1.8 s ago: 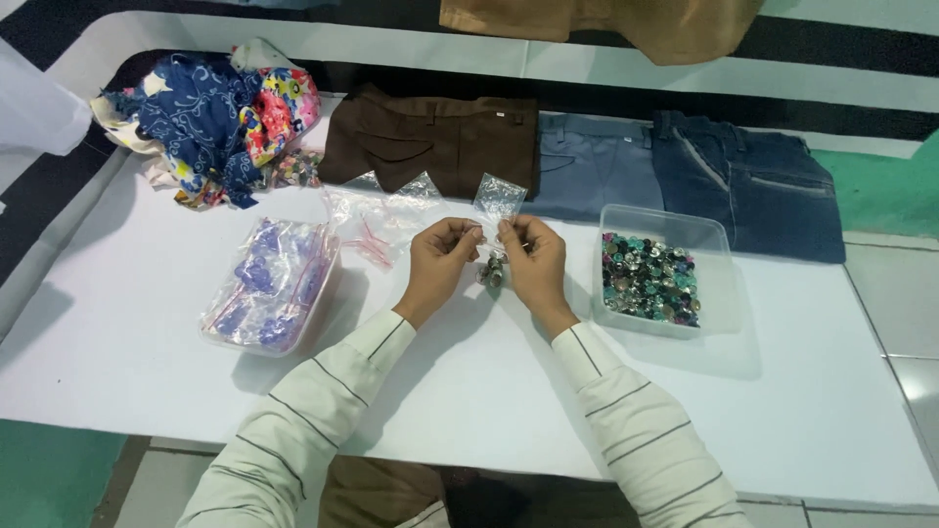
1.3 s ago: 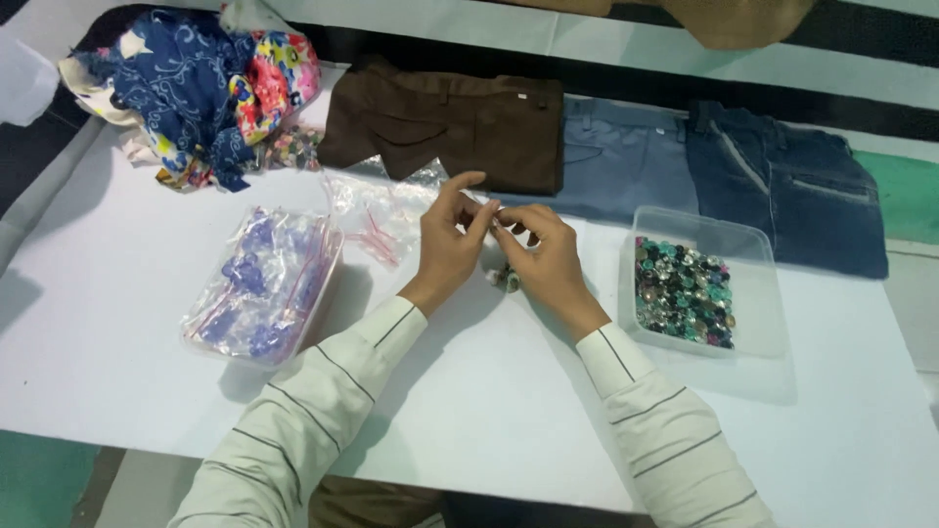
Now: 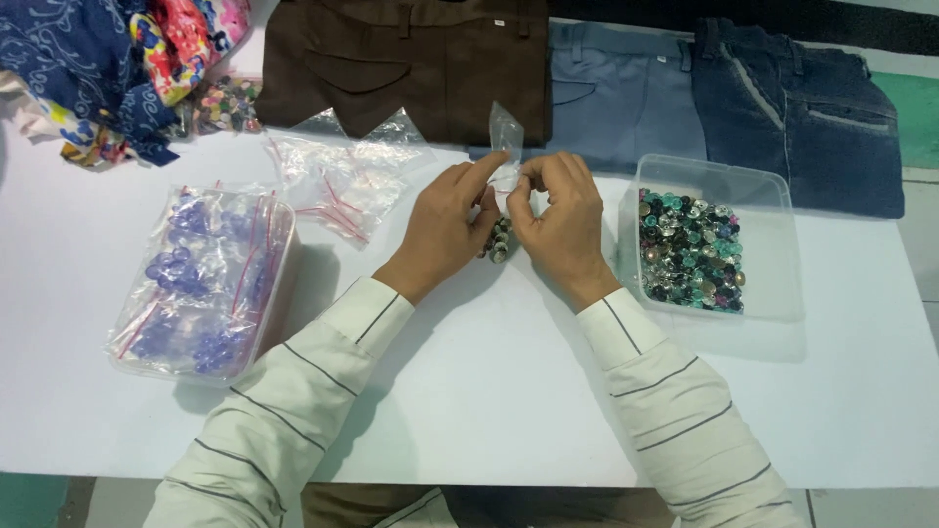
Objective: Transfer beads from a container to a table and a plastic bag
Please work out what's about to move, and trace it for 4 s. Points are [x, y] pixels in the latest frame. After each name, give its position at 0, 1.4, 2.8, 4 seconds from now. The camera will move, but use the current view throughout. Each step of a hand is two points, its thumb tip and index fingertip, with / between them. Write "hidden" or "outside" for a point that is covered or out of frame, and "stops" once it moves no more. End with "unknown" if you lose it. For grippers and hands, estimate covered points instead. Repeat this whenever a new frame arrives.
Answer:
small clear zip bag: [505, 150] [488, 172] [507, 183] [493, 180]
left hand: [492, 193]/[505, 155] [502, 183]/[486, 140] [522, 197]/[504, 148] [516, 189]/[498, 146]
right hand: [526, 179]/[522, 182] [527, 222]/[501, 198] [544, 173]/[528, 159] [536, 215]/[532, 215]

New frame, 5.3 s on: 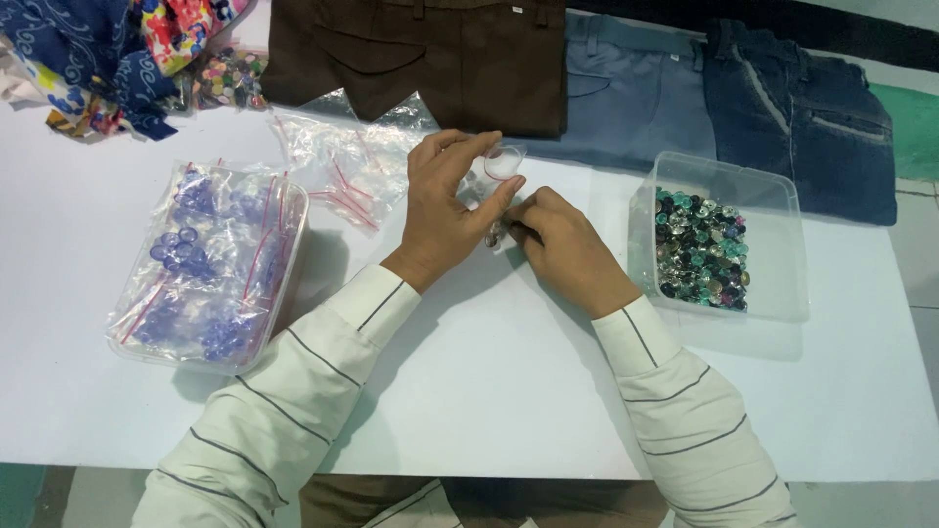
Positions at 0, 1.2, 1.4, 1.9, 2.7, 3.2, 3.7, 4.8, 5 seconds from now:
small clear zip bag: [496, 170] [530, 196] [523, 183] [504, 172] [529, 193] [546, 198] [512, 199] [264, 159] [263, 172]
pile of silvery beads: [497, 232] hidden hidden hidden hidden hidden [535, 218] [308, 166] [288, 181]
left hand: [519, 179]/[500, 133] [550, 211]/[542, 168] [541, 197]/[529, 152] [524, 179]/[508, 132] [546, 210]/[541, 161] [551, 220]/[552, 168] [490, 189]/[488, 171] [245, 165]/[228, 137] [233, 176]/[216, 148]
right hand: [513, 227]/[502, 222] [558, 189]/[529, 168] [583, 187]/[545, 166] [514, 251]/[496, 251] [549, 189]/[530, 175] [545, 194]/[538, 183] [517, 220]/[527, 178] [307, 165]/[315, 122] [284, 168]/[301, 127]

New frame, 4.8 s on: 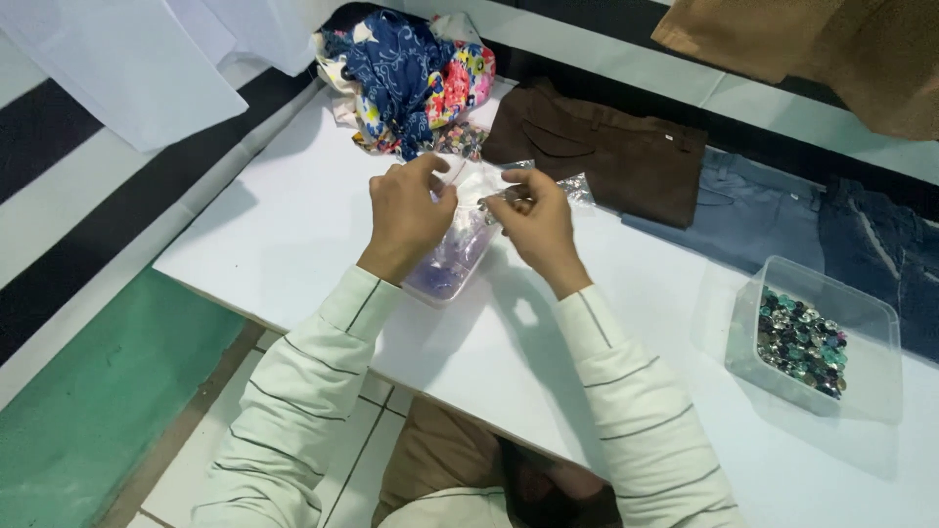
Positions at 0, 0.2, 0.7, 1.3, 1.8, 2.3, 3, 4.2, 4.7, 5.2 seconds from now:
pile of silvery beads: [494, 202] [473, 210] [466, 196] stops
left hand: [451, 192]/[448, 173] [436, 199]/[433, 179] [544, 275]/[557, 250] [638, 297]/[658, 282] [737, 273]/[763, 266] [746, 280]/[763, 273] [746, 277]/[760, 276] [746, 269]/[767, 265] [747, 265]/[758, 260] [745, 261]/[759, 263]
right hand: [490, 202]/[504, 177] [471, 202]/[490, 179] [588, 231]/[596, 220] [687, 284]/[675, 266] [748, 318]/[740, 301] [798, 295]/[787, 295] [806, 303]/[796, 297] [789, 268]/[783, 262] [764, 270]/[759, 262] [790, 321]/[784, 314]

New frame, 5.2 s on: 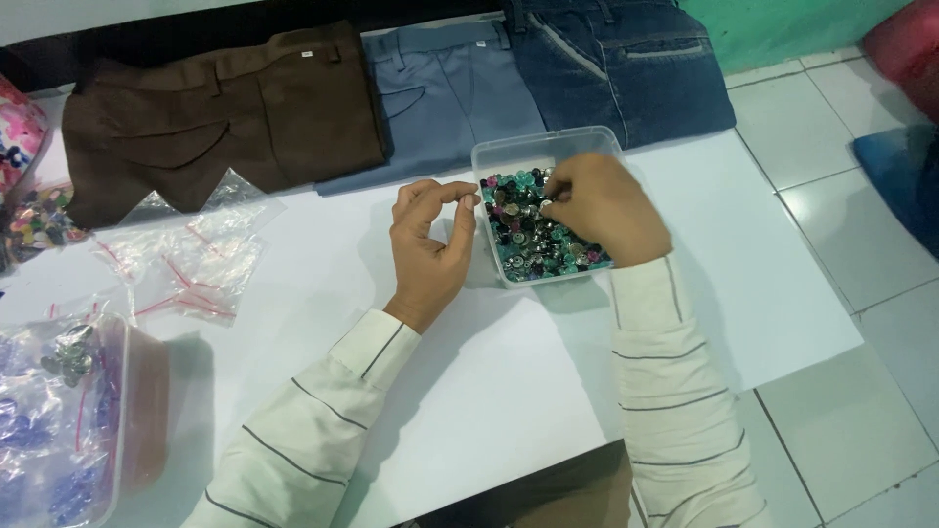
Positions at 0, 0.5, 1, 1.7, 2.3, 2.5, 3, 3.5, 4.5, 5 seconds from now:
few silver-grey beads: [477, 198] [479, 195] [461, 190] [460, 190] [476, 189] [482, 197] [478, 196] [471, 197] [375, 275] [377, 280]
left hand: [466, 197]/[479, 190] [470, 200]/[484, 188] [456, 190]/[468, 175] [462, 191]/[464, 177] [470, 197]/[477, 182] [478, 203]/[488, 185] [475, 203]/[482, 185] [468, 202]/[475, 185] [382, 267]/[389, 254] [386, 273]/[393, 260]
right hand: [553, 206]/[547, 198] [545, 172]/[540, 171] [486, 185]/[471, 178] [507, 176]/[502, 168] [585, 210]/[580, 203] [583, 197]/[574, 199] [529, 215]/[518, 202] [514, 186]/[517, 186] [417, 264]/[404, 258] [404, 263]/[393, 257]

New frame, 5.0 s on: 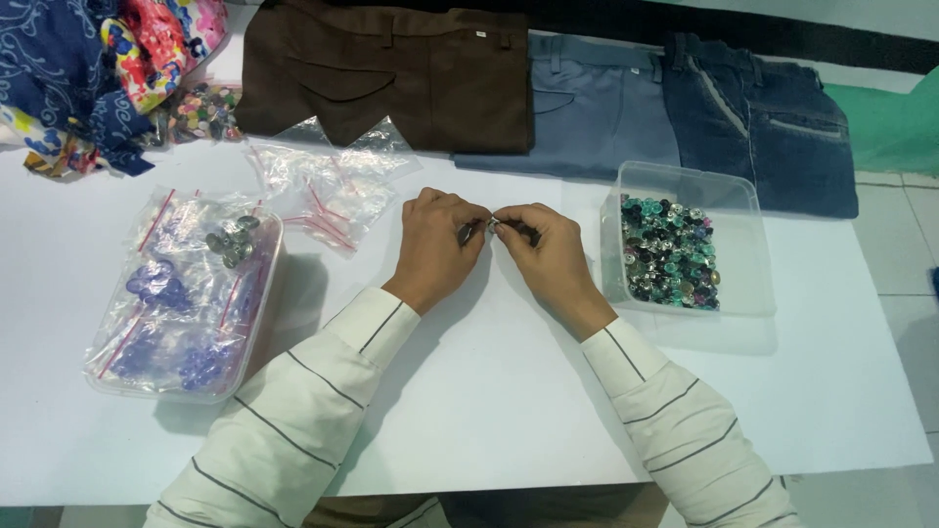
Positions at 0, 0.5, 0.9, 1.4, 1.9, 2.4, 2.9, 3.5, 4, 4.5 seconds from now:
few silver-grey beads: [491, 226] [516, 253] stops
left hand: [478, 230]/[488, 220] [468, 229]/[481, 214] [449, 237]/[469, 216] [482, 285]/[512, 268] [577, 268]/[615, 256] [588, 256]/[620, 249] [591, 256]/[616, 248] [597, 253]/[616, 238] [618, 257]/[621, 246] [610, 251]/[620, 246]
right hand: [500, 226]/[491, 217] [511, 225]/[504, 215] [519, 256]/[514, 238] [513, 306]/[503, 296] [652, 264]/[662, 237] [651, 260]/[637, 246] [619, 267]/[608, 251] [635, 260]/[625, 247] [645, 259]/[635, 246] [644, 261]/[632, 255]

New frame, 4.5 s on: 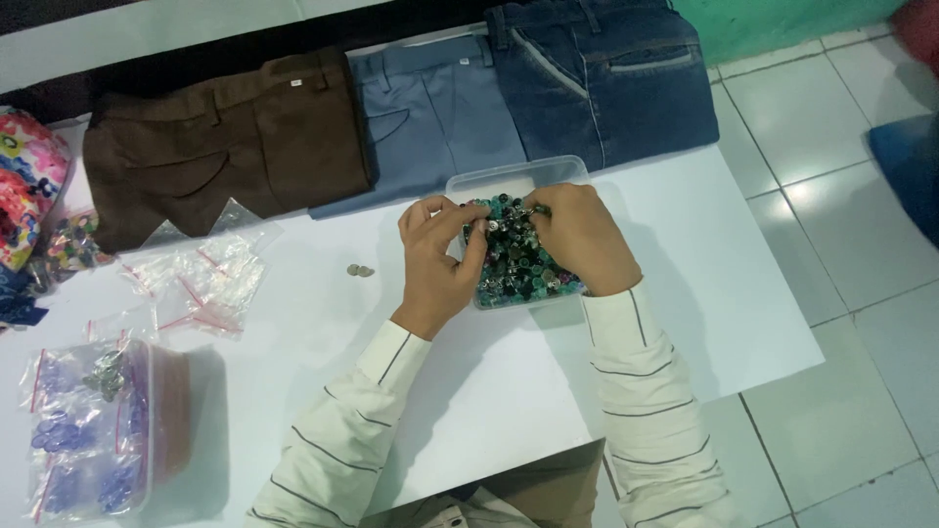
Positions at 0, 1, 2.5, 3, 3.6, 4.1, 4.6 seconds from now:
right hand: [537, 213]/[527, 209] [517, 210]/[504, 201] [559, 268]/[571, 242] [534, 205]/[524, 186] [540, 227]/[529, 210] [528, 220]/[522, 204] [538, 229]/[529, 222]

